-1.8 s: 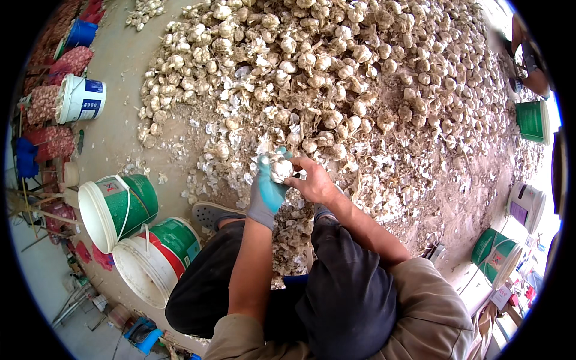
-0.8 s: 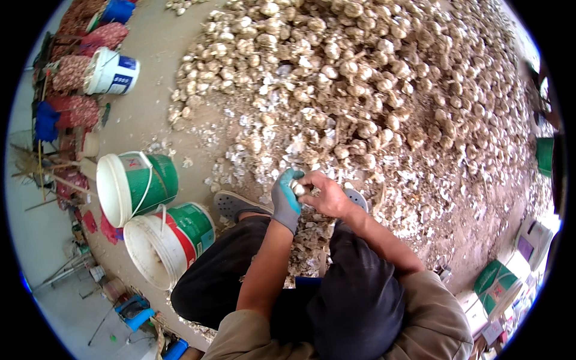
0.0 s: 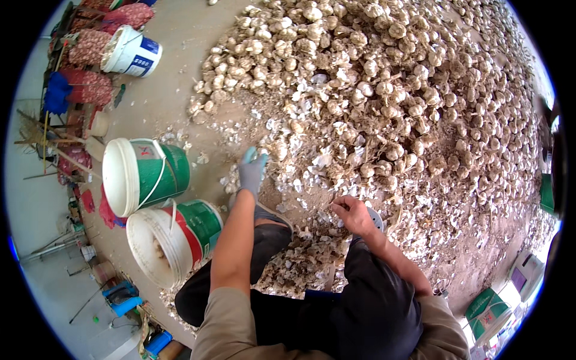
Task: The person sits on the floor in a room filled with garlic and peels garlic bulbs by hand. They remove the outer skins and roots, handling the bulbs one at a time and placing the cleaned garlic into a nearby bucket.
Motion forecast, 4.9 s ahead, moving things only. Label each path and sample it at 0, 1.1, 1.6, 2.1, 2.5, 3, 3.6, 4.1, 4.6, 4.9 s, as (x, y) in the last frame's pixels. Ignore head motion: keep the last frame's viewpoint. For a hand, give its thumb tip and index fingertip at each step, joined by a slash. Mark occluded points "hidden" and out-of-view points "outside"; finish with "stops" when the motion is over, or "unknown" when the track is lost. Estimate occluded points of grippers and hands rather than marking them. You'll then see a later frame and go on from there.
garlic bulb: (280, 151) (339, 188) (337, 194) (333, 195) (332, 188) (334, 187) (326, 182) (326, 180) (323, 182) (336, 181)
left hand: (263, 153)/(257, 148) (327, 167)/(333, 163) (339, 178)/(344, 179) (333, 180)/(339, 177) (344, 186)/(344, 175) (344, 186)/(345, 173) (340, 179)/(338, 168) (332, 175)/(332, 171) (324, 171)/(327, 168) (337, 173)/(342, 167)
right hand: (336, 207)/(338, 204) (342, 189)/(343, 179) (339, 201)/(342, 178) (332, 205)/(340, 190) (338, 202)/(337, 182) (340, 198)/(345, 180) (333, 199)/(341, 187) (333, 198)/(342, 180) (332, 197)/(341, 182) (343, 196)/(350, 177)

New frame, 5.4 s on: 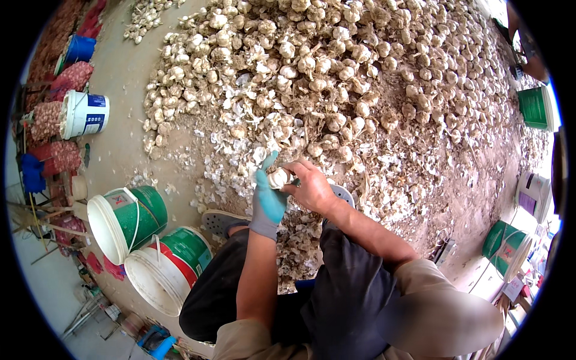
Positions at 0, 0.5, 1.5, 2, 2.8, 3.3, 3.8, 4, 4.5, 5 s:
garlic bulb: (278, 178) (272, 200) hidden hidden hidden hidden hidden hidden hidden hidden
small garlic bulb: (315, 149) (318, 149) (276, 181) (279, 190) (270, 182) (264, 175) (266, 173) (266, 178) (274, 179) (270, 183)
small dark knife: (293, 181) hidden hidden hidden (283, 184) (277, 182) (282, 182) (280, 181) (286, 181) (281, 183)
left hand: (262, 165)/(279, 155) (245, 183)/(268, 181) (265, 168)/(284, 172) (266, 173)/(285, 171) (262, 168)/(269, 164) (262, 168)/(266, 162) (269, 168)/(270, 159) (254, 163)/(268, 158) (259, 162)/(272, 157) (261, 168)/(271, 163)
right hand: (287, 189)/(287, 170) (310, 161)/(310, 149) (279, 188)/(276, 178) (298, 166)/(299, 155) (276, 192)/(279, 174) (277, 188)/(273, 170) (278, 189)/(278, 167) (276, 194)/(279, 172) (279, 190)/(281, 172) (278, 192)/(276, 173)

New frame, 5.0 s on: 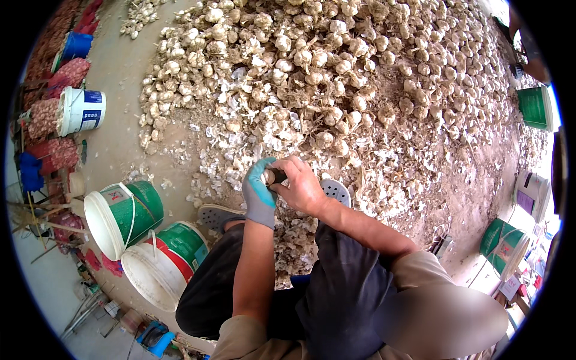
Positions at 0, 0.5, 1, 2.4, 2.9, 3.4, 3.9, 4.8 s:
small garlic bulb: (268, 176) (267, 191) (294, 196) hidden (284, 194) (287, 201) hidden hidden
garlic bulb with long stem: (324, 140) (324, 140) (293, 168) (287, 175) (303, 167) (294, 179) (292, 175) (275, 169)
small dark knife: (279, 176) hidden hidden hidden (286, 177) (294, 183) (303, 189) hidden
left hand: (260, 162)/(270, 156) (249, 171)/(268, 178) (275, 160)/(298, 165) (284, 166)/(287, 165) (271, 158)/(284, 163) (285, 165)/(286, 166) (290, 166)/(298, 167) (262, 158)/(271, 151)
right hand: (276, 186)/(274, 167) (301, 163)/(300, 159) (292, 165)/(292, 165) (290, 166)/(285, 170) (307, 169)/(295, 160) (293, 185)/(294, 175) (298, 168)/(289, 160) (278, 180)/(289, 170)

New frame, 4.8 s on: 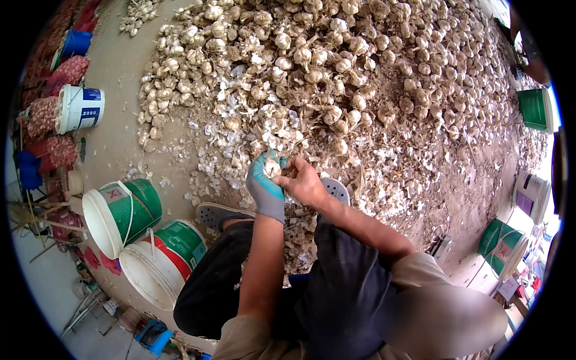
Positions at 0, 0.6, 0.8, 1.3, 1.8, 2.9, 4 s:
garlic bulb with long stem: (272, 167) (266, 169) (270, 174) (267, 174) (269, 174) (269, 183) hidden
left hand: (259, 157)/(268, 150) (258, 161)/(263, 154) (260, 165)/(270, 159) (245, 158)/(262, 150) (255, 161)/(263, 157) (255, 165)/(269, 162) (130, 211)/(140, 198)
right hand: (276, 179)/(286, 169) (275, 178)/(272, 160) (277, 181)/(273, 165) (279, 178)/(281, 169) (274, 185)/(283, 167) (276, 189)/(280, 175) (296, 178)/(294, 180)

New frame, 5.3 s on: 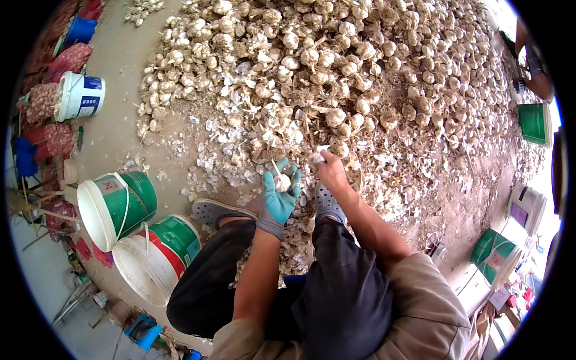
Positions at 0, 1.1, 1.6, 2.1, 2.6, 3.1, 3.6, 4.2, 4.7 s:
garlic bulb with long stem: (282, 183) (260, 182) (257, 179) (258, 180) (256, 182) (249, 200) (270, 201) (288, 199) hidden
small garlic bulb: hidden hidden hidden hidden hidden hidden (290, 143) (292, 166) (269, 174)
left hand: (260, 172)/(277, 163) (243, 167)/(259, 165) (244, 162)/(260, 162) (241, 164)/(260, 162) (243, 167)/(259, 161) (243, 178)/(262, 184) (265, 181)/(271, 177) (276, 177)/(281, 169) (254, 167)/(263, 156)
right hand: (306, 160)/(305, 155) (264, 186)/(271, 176) (271, 186)/(268, 185) (261, 192)/(271, 185) (264, 192)/(263, 178) (281, 182)/(274, 182) (286, 149)/(283, 142) (294, 155)/(290, 160) (273, 179)/(270, 179)

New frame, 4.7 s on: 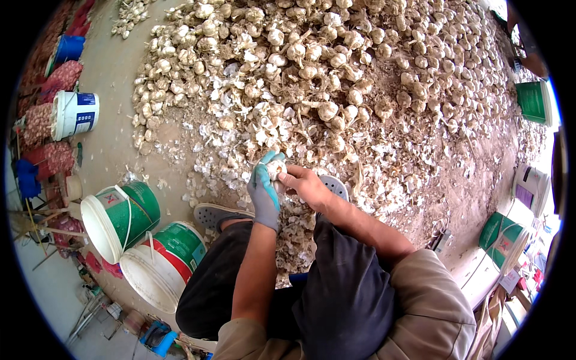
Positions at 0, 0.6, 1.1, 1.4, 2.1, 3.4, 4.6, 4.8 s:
small garlic bulb: (275, 169) (281, 159) (267, 169) (261, 168) (270, 170) hidden hidden hidden
left hand: (260, 163)/(268, 151) (291, 162)/(284, 146) (255, 157)/(267, 151) (267, 159)/(267, 153) (255, 154)/(271, 150) (231, 166)/(243, 156) (272, 167)/(272, 163) (258, 174)/(254, 168)
right hand: (279, 174)/(276, 175) (280, 173)/(278, 159) (274, 177)/(280, 169) (274, 181)/(276, 169) (276, 180)/(282, 163) (293, 175)/(292, 160) (276, 156)/(269, 147) (267, 166)/(265, 157)

